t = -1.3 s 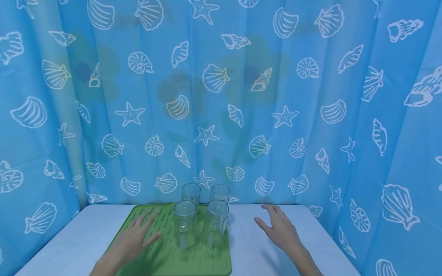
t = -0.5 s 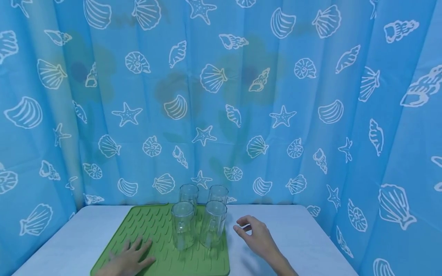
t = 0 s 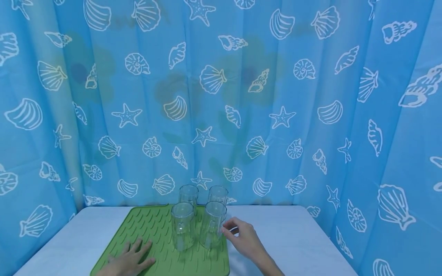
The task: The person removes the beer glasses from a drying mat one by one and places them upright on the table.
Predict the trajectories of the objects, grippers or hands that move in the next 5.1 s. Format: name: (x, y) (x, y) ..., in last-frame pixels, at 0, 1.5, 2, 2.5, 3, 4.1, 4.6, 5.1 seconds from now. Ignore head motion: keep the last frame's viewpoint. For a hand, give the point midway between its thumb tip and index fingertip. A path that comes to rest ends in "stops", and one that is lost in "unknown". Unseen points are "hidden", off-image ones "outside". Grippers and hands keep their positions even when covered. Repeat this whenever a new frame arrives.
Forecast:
clear glass beer mug: (213, 225) (214, 224) (213, 224) (216, 219) (220, 211) (224, 202) (225, 198) (224, 196)
right hand: (225, 224) (212, 232) (212, 232) (216, 227) (219, 219) (225, 211) (228, 207) (231, 204)

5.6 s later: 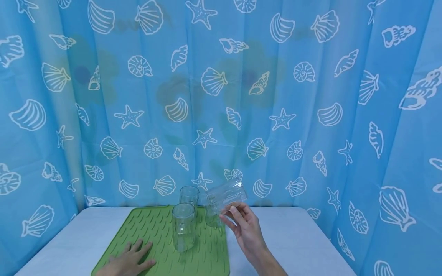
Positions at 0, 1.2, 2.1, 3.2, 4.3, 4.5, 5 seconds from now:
clear glass beer mug: (224, 196) (224, 194) (224, 193) (221, 194) (216, 194) (216, 198) (217, 204)
left hand: (159, 248) (183, 196) (205, 184) (210, 186) (208, 185) (209, 186) (214, 190)
right hand: (234, 203) (234, 199) (236, 199) (232, 200) (236, 200) (233, 203) (224, 213)

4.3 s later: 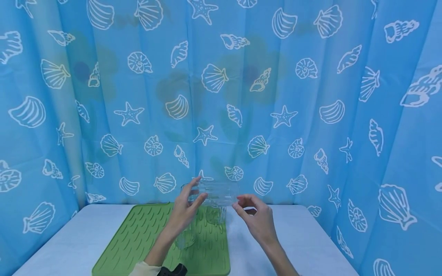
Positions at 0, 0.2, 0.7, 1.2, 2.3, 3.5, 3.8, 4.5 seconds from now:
clear glass beer mug: (217, 192) (216, 196) (217, 202) (218, 205) (220, 205) (229, 201) (234, 201) (240, 204)
left hand: (208, 183) (210, 184) (215, 188) (216, 189) (217, 191) (195, 195) (178, 200) (163, 230)
right hand: (237, 199) (233, 201) (225, 211) (223, 215) (222, 219) (233, 213) (237, 213) (242, 213)

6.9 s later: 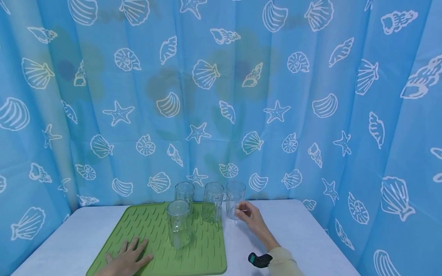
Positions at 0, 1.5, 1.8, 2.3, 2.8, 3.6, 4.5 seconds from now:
right hand: (239, 207) (241, 211) (235, 216) (227, 218) (215, 219) (188, 232) (178, 237)

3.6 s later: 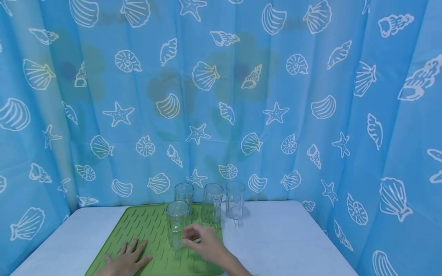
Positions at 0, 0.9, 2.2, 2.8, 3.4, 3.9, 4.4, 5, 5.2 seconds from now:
clear glass beer mug: (178, 225) (178, 224) (181, 225) (190, 221) (204, 216) (217, 207) stops
right hand: (187, 232) (178, 237) (180, 237) (192, 233) (205, 229) (216, 218) (217, 218) stops

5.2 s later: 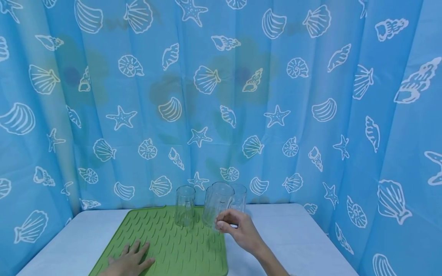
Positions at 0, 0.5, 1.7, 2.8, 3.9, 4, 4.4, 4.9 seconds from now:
clear glass beer mug: (219, 206) (220, 203) (223, 198) (221, 198) (220, 197) (220, 197) (217, 196) (216, 198)
left hand: (158, 248) (163, 242) (199, 196) (206, 192) (206, 190) (205, 190) stops
right hand: (221, 218) (223, 214) (227, 207) (229, 205) (227, 204) (226, 205) (228, 208) (233, 205)

